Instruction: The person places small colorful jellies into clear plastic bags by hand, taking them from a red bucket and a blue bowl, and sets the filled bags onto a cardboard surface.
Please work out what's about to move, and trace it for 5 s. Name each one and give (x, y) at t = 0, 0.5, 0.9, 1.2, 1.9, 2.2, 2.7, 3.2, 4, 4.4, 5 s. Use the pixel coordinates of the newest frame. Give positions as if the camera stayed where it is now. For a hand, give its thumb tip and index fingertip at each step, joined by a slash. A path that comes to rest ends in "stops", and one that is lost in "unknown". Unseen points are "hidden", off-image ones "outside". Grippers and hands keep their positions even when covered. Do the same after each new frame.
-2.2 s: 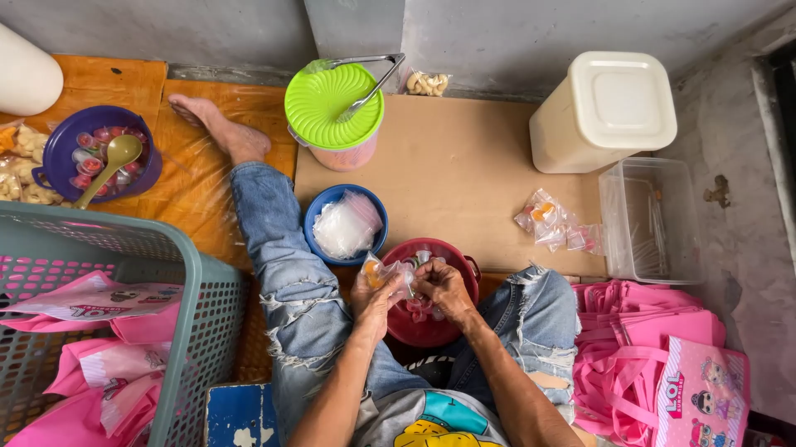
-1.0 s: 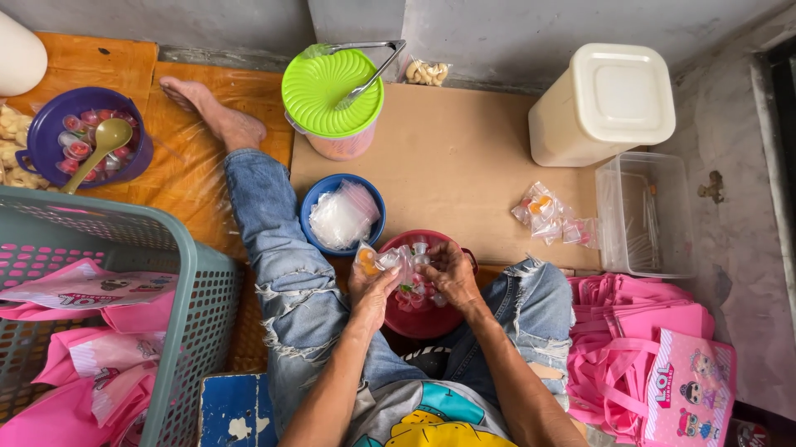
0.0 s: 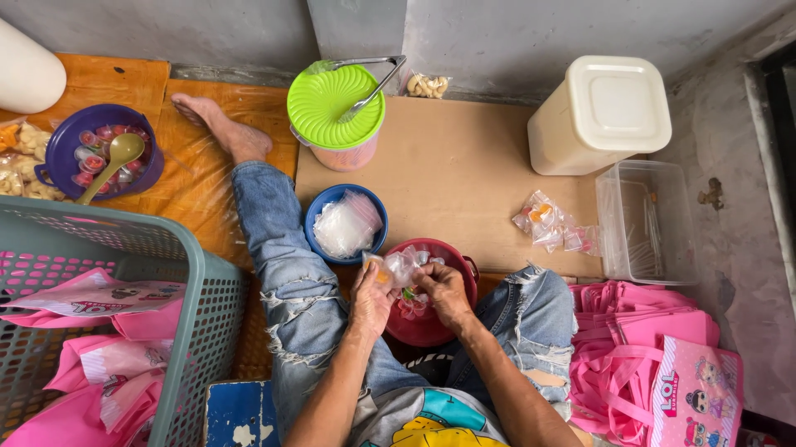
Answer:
clear bag with orange and white jellies: (398, 268) (412, 298) (420, 305) (415, 298) stops
left hand: (374, 257)/(375, 259) (414, 282)/(411, 274) (423, 294)/(419, 290) (414, 285)/(408, 283) (417, 280)/(415, 280) (416, 285)/(418, 281) (419, 284)/(421, 279) (420, 286)/(419, 282) (418, 289)/(417, 287) (418, 287)/(406, 276) (410, 285)/(389, 271)
right hand: (415, 277)/(416, 279) (431, 280)/(433, 279) (435, 274)/(432, 275) (435, 278)/(442, 265) (434, 278)/(439, 266) (433, 279)/(439, 268) (423, 280)/(433, 271) (421, 285)/(430, 272) (433, 285)/(443, 274) (426, 288)/(433, 278) (429, 287)/(443, 276)

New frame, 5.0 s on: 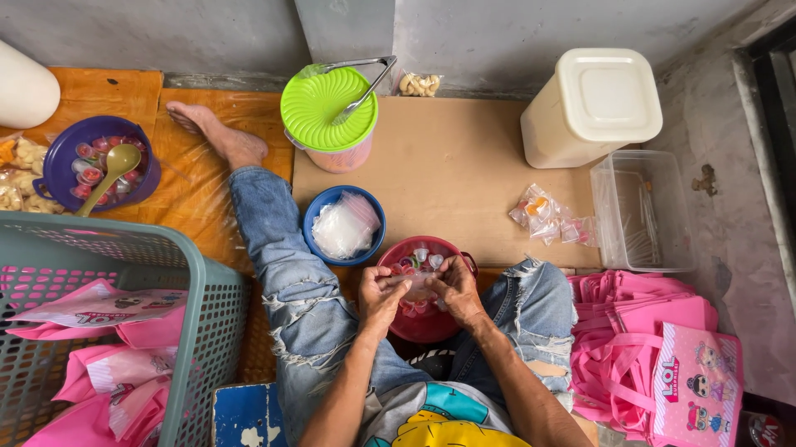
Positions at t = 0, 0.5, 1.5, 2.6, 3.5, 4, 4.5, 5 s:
clear bag with orange and white jellies: (414, 291) (420, 286) (418, 296) (549, 197) (565, 185) stops
left hand: (409, 281)/(389, 268) (408, 281)/(395, 275) (415, 287)/(404, 279) (398, 262)/(391, 258) (398, 257)/(385, 251) (395, 268)/(384, 261) (352, 237)/(349, 224) (343, 220)/(346, 217)
right hand: (429, 282)/(442, 270) (437, 277)/(449, 269) (444, 290)/(446, 291) (584, 202)/(572, 212) (571, 178)/(583, 169) (439, 296)/(455, 272) (470, 293)/(473, 277) (462, 284)/(465, 267)

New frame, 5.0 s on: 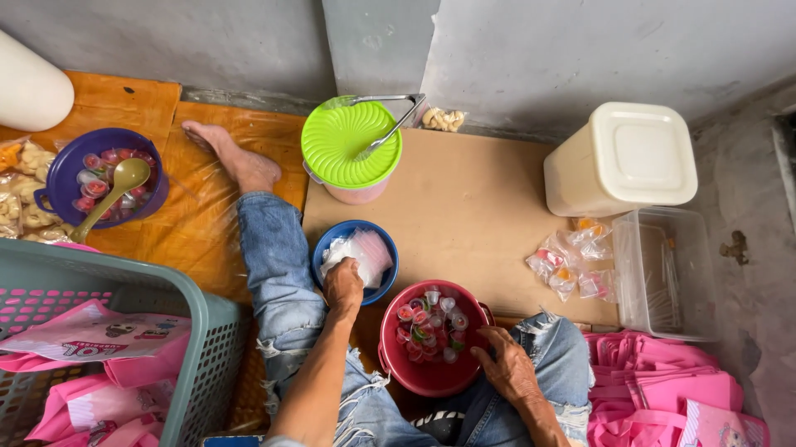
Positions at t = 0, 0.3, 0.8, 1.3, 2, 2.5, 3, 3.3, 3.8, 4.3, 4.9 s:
clear bag for green and white jellies: (338, 256) (402, 313) (429, 355) (415, 352) (378, 331) (386, 328) (398, 334) (394, 332) (390, 340) (378, 335) (376, 334)
left hand: (354, 269)/(356, 265) (401, 321)/(398, 315) (419, 354)/(404, 367) (437, 370)/(414, 359) (388, 331)/(374, 334) (393, 326)/(379, 329) (406, 338)/(395, 331) (413, 345)/(398, 330) (423, 356)/(401, 336) (402, 335)/(386, 325) (399, 337)/(381, 329)
right hand: (476, 352)/(479, 332) (440, 333)/(436, 328) (447, 349)/(451, 352) (435, 355)/(450, 350) (431, 317)/(421, 309) (421, 341)/(419, 331) (420, 351)/(420, 336) (420, 351)/(418, 334) (417, 351)/(417, 346) (433, 361)/(437, 354) (422, 369)/(424, 352)

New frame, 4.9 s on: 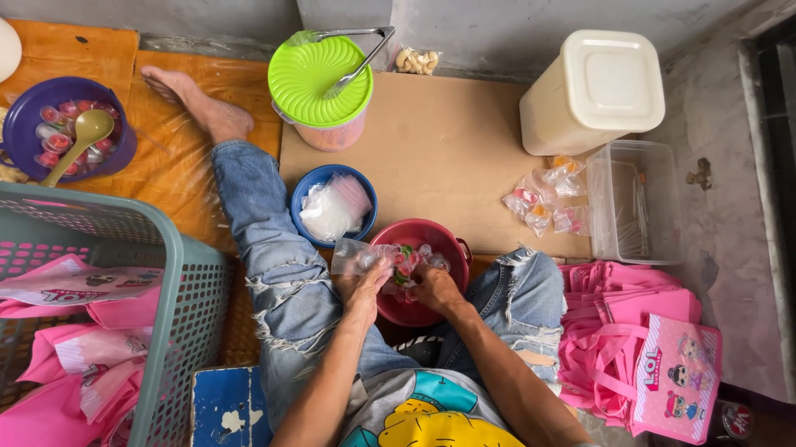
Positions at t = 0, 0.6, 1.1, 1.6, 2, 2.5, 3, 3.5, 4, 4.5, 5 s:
clear bag for green and white jellies: (363, 258) (364, 257) (377, 257) (382, 252) (393, 255) (377, 254) (371, 259) (366, 257) (379, 258) (367, 252) (368, 250)
small green jelly cup: hidden hidden hidden hidden hidden hidden hidden hidden (398, 258) (378, 248) (378, 245)
left hand: (385, 260)/(368, 255) (387, 257)/(371, 255) (405, 260)/(386, 252) (400, 261)/(389, 250) (370, 249)/(369, 248) (378, 250)/(360, 243) (385, 256)/(357, 252) (379, 250)/(352, 250) (393, 257)/(365, 250) (383, 252)/(354, 244) (384, 250)/(356, 244)
right hand: (410, 293)/(411, 279) (395, 272)/(406, 275) (413, 248)/(410, 274) (405, 259)/(405, 258) (409, 275)/(395, 266) (417, 253)/(411, 248) (418, 274)/(417, 270) (414, 271)/(428, 262) (408, 264)/(408, 262) (417, 251)/(409, 242) (411, 249)/(412, 237)

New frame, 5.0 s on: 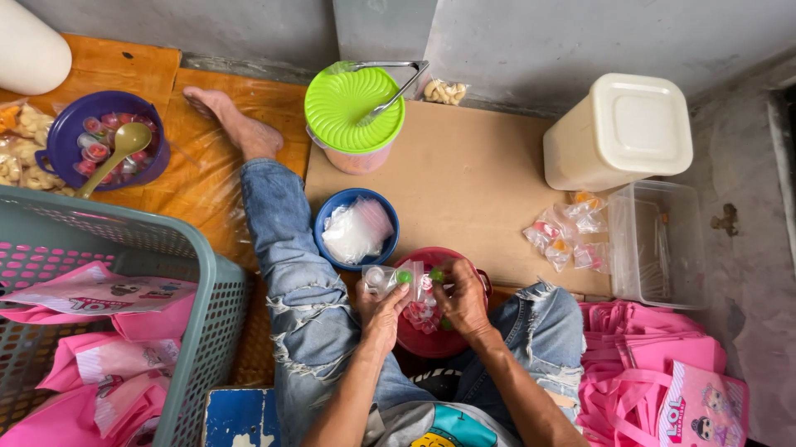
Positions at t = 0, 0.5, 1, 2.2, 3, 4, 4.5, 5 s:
clear bag for green and white jellies: (393, 281) (394, 282) (405, 280) (431, 318) (433, 310) (435, 314) (437, 319) (436, 322)
small green jelly cup: (403, 276) (404, 279) (410, 276) (427, 318) (426, 317) (430, 324) stops
small green jelly cup: (437, 274) (418, 290) (416, 280) (439, 315) (437, 313) (439, 321) stops
left hand: (410, 282)/(381, 273) (414, 287)/(383, 275) (422, 292)/(390, 275) (432, 311)/(427, 294) (437, 306)/(436, 310) (445, 314)/(443, 316) (446, 319)/(446, 316) (443, 320)/(441, 319)
right hand: (436, 282)/(438, 270) (426, 301)/(423, 291) (425, 302)/(429, 295) (453, 317)/(456, 318) (460, 307)/(468, 298) (451, 312)/(462, 299) (450, 317)/(463, 301) (455, 326)/(456, 329)

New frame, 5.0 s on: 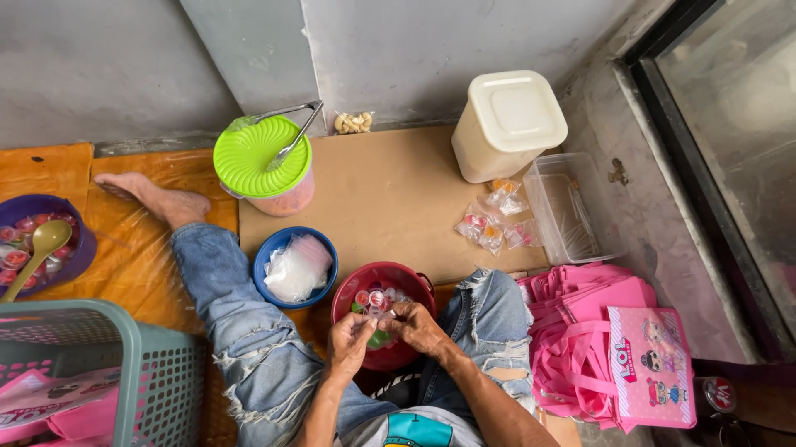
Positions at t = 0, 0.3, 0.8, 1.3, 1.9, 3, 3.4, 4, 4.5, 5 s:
clear bag for green and white jellies: (379, 332) (383, 328) (383, 329) (378, 334) (378, 328) (475, 191) stops
clear bag with orange jelly: (491, 236) (491, 236) (491, 236) (491, 236) (491, 236) (491, 236) (491, 228) (491, 210) stops
clear bag of pink jellies: (520, 235) (520, 235) (520, 235) (520, 235) (520, 235) (520, 235) (520, 235) (520, 235) (518, 219) (511, 201)
small green jelly cup: (376, 339) (382, 336) (378, 336) (373, 341) (374, 338) (474, 187) stops
small green jelly cup: (383, 335) (389, 331) (388, 329) (383, 333) (382, 328) (481, 193) stops
left hand: (374, 325)/(374, 326) (372, 322)/(372, 326) (364, 316)/(361, 315) (359, 312)/(358, 316) (361, 311)/(361, 313) (347, 299)/(352, 299) (349, 297)/(352, 298) (351, 295)/(351, 296) (351, 291)/(353, 294) (347, 290)/(349, 289)
right hand: (383, 327)/(385, 330) (390, 315)/(400, 325) (386, 311)/(389, 321) (388, 306)/(387, 317) (401, 291)/(398, 302) (468, 209)/(483, 200) (472, 228)/(476, 196) (476, 232)/(479, 202) (498, 221)/(503, 208) (468, 241)/(466, 236)

